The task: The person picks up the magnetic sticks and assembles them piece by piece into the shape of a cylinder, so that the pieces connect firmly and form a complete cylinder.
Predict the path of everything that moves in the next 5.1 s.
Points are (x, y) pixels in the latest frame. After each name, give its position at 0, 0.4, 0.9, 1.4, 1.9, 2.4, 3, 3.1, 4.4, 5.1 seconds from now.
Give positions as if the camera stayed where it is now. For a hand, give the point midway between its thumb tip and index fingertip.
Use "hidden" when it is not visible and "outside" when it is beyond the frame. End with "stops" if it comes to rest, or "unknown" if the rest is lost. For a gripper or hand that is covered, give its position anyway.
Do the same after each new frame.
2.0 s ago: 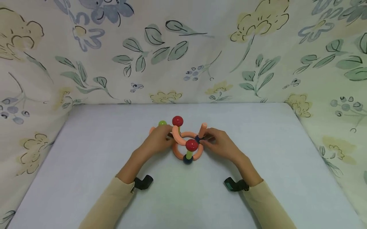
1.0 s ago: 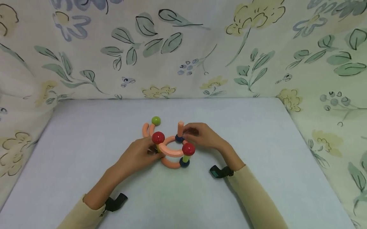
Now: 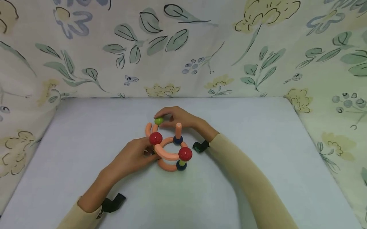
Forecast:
green magnetic ball: (159, 120) (164, 120) (166, 118) (181, 113) (199, 111) (192, 117) (189, 119) (189, 119) (184, 124) (184, 123)
right hand: (157, 123) (159, 125) (160, 124) (178, 115) (196, 112) (190, 118) (188, 121) (188, 121) (184, 127) (182, 125)

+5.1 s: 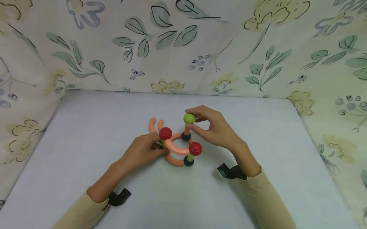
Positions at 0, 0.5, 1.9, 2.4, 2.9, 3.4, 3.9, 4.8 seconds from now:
right hand: (187, 120) (189, 119) (189, 121) (191, 119) (190, 120) (190, 120) (205, 129) (195, 158)

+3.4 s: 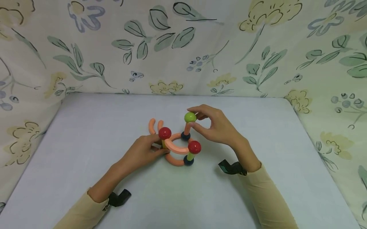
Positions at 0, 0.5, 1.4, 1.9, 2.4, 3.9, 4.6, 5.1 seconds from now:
magnetic stick and ball frame: (178, 144) (179, 143) (183, 143) (191, 138) stops
green magnetic ball: (190, 117) (190, 118) (190, 115) (192, 108) stops
curved orange magnetic stick: (151, 126) (151, 126) (151, 126) (151, 126) (151, 126) (152, 126) (147, 119) (154, 118)
left hand: (168, 148) (168, 149) (172, 150) (178, 147) (182, 146) (150, 123) (149, 117) (156, 118)
right hand: (189, 119) (203, 128) (195, 157) (203, 145) stops

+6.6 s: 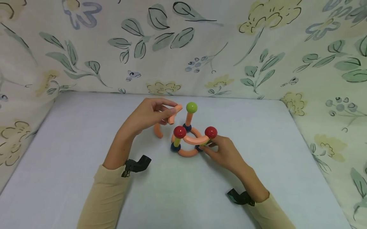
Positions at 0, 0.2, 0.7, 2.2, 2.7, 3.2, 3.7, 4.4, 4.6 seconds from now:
magnetic stick and ball frame: (190, 138) (191, 138) (191, 138) (192, 137) (189, 134) (193, 127) stops
green magnetic ball: (192, 107) (192, 108) (192, 107) (190, 108) (179, 109) (175, 112) stops
curved orange magnetic stick: (174, 113) (176, 112) (178, 114) (178, 118) (174, 122) (182, 127) (184, 127) stops
left hand: (176, 109) (178, 110) (181, 112) (188, 126) (178, 128) (178, 128) (178, 131) stops
right hand: (201, 146) (201, 146) (201, 145) (201, 147) (199, 137) (200, 124) (204, 125) (191, 142) (193, 142)

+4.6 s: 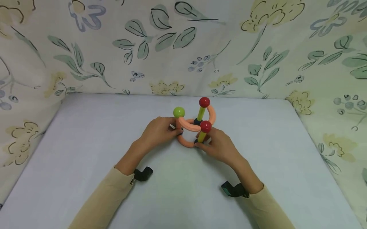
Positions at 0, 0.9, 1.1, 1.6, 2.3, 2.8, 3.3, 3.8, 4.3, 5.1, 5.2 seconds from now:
green magnetic ball: (179, 113) (185, 119) stops
curved orange magnetic stick: (189, 126) (199, 125) stops
left hand: (180, 132) (184, 138) (184, 138) (184, 138) (184, 138) (182, 136) (167, 122) (161, 122) (159, 127) (163, 131) (164, 131)
right hand: (197, 142) (205, 134) stops

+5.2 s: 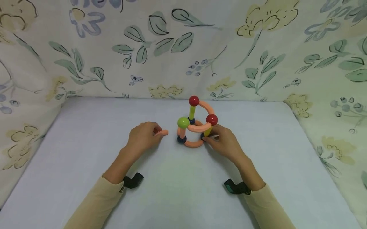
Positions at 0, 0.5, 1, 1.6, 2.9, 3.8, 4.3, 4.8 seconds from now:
curved orange magnetic stick: (161, 134) (160, 132) (162, 129) (163, 112) (182, 107) stops
left hand: (163, 134) (160, 132) (164, 129) (163, 110) (181, 104) stops

